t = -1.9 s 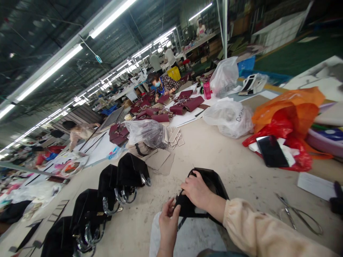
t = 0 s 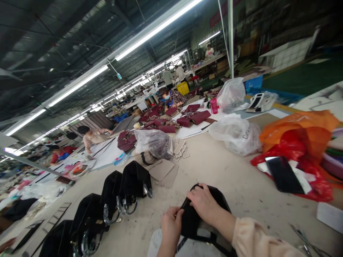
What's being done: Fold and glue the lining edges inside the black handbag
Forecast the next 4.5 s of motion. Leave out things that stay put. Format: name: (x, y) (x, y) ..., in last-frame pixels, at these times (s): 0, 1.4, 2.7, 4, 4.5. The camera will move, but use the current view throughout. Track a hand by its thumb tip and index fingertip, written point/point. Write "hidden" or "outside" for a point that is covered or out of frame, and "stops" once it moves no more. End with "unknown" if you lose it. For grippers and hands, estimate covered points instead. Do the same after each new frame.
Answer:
left hand: (180, 210)/(183, 212) (182, 210)/(183, 213) (185, 202)/(185, 209) (188, 196)/(188, 203) (192, 196)/(191, 199)
right hand: (192, 201)/(190, 201) (190, 197)/(191, 197) (193, 191)/(194, 192) (197, 186)/(195, 185) (196, 186)/(197, 189)

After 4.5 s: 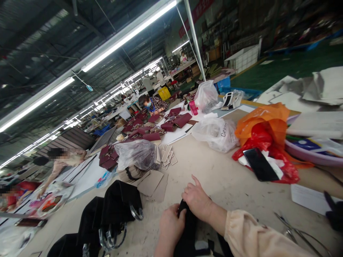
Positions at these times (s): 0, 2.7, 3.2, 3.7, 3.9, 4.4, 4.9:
black handbag: (198, 233) (186, 253) (189, 251) (190, 254) (190, 256) (189, 254) (189, 252)
right hand: (184, 198)/(186, 200) (198, 219)/(196, 218) (200, 219)/(194, 209) (200, 221)/(195, 222) (199, 223)/(194, 225) (196, 222)/(193, 218) (193, 218)/(193, 219)

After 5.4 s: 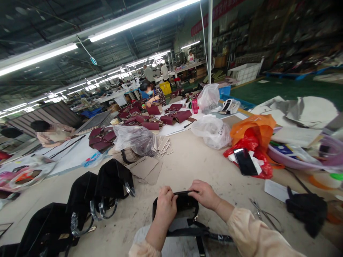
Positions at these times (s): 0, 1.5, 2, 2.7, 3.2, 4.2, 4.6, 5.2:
left hand: (174, 195)/(175, 201) (172, 193)/(175, 197) (172, 193)/(174, 196) (168, 191)/(169, 196) (168, 192)/(169, 196) (166, 196)/(165, 200) (172, 195)/(171, 199) (171, 197)/(171, 200)
right hand: (188, 192)/(189, 195) (183, 190)/(184, 193) (180, 189)/(181, 192) (180, 188)/(184, 192) (181, 190)/(185, 194) (178, 193)/(183, 197) (184, 195)/(189, 201) (177, 194)/(177, 197)

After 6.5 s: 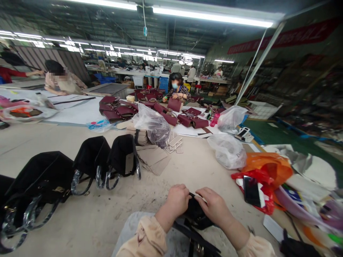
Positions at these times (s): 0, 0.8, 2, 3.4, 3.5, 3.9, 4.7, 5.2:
left hand: (190, 197)/(187, 198) (190, 197)/(190, 199) (190, 193)/(189, 197) (189, 193)/(187, 192) (189, 194)/(188, 192) (188, 190)/(187, 193) (187, 190)/(187, 192) (187, 195)/(188, 191)
right hand: (198, 197)/(196, 195) (196, 200)/(193, 197) (201, 204)/(200, 201) (195, 193)/(197, 198) (195, 193)/(197, 198) (197, 195)/(197, 196) (191, 192)/(192, 195) (192, 192)/(192, 192)

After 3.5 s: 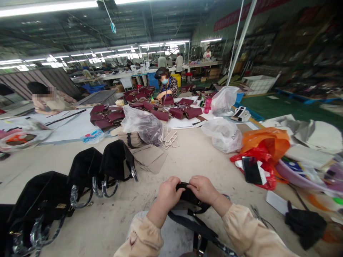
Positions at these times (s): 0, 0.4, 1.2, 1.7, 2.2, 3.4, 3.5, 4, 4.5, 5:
left hand: (182, 188)/(180, 186) (181, 184)/(180, 186) (180, 184)/(180, 186) (180, 189)/(181, 185) (177, 187)/(177, 190) (176, 186)/(176, 189) (176, 185)/(176, 188) (176, 183)/(177, 185) (177, 184)/(177, 186) (174, 190)/(174, 179)
right hand: (188, 185)/(192, 190) (190, 188)/(191, 188) (184, 185)/(186, 188) (185, 185)/(186, 185) (185, 188)/(183, 182) (185, 188)/(183, 183) (186, 186)/(185, 184) (185, 185)/(183, 181) (181, 181)/(183, 184) (183, 177)/(185, 180)

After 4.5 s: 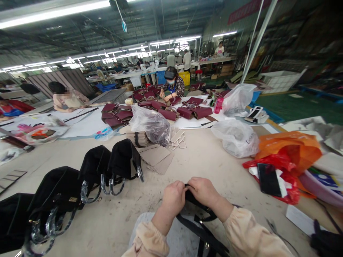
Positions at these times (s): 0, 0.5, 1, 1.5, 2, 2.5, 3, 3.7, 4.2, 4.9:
black handbag: (198, 214) (200, 214) (210, 214) (210, 219) (209, 217) (209, 217) (207, 213) (191, 213) outside outside
left hand: (184, 189)/(184, 191) (181, 196)/(181, 184) (197, 188)/(196, 182) (193, 184)/(192, 187) (192, 183)/(192, 186) (193, 184)/(195, 186) (185, 193)/(180, 181) (176, 187)/(179, 185) (170, 227)/(177, 214) (177, 229)/(180, 227)
right hand: (188, 186)/(190, 190) (190, 182)/(192, 186) (203, 179)/(204, 182) (202, 185)/(202, 188) (201, 184)/(200, 185) (200, 184)/(198, 185) (201, 179)/(199, 182) (204, 188)/(204, 192) (201, 226)/(200, 232) (198, 230)/(200, 236)

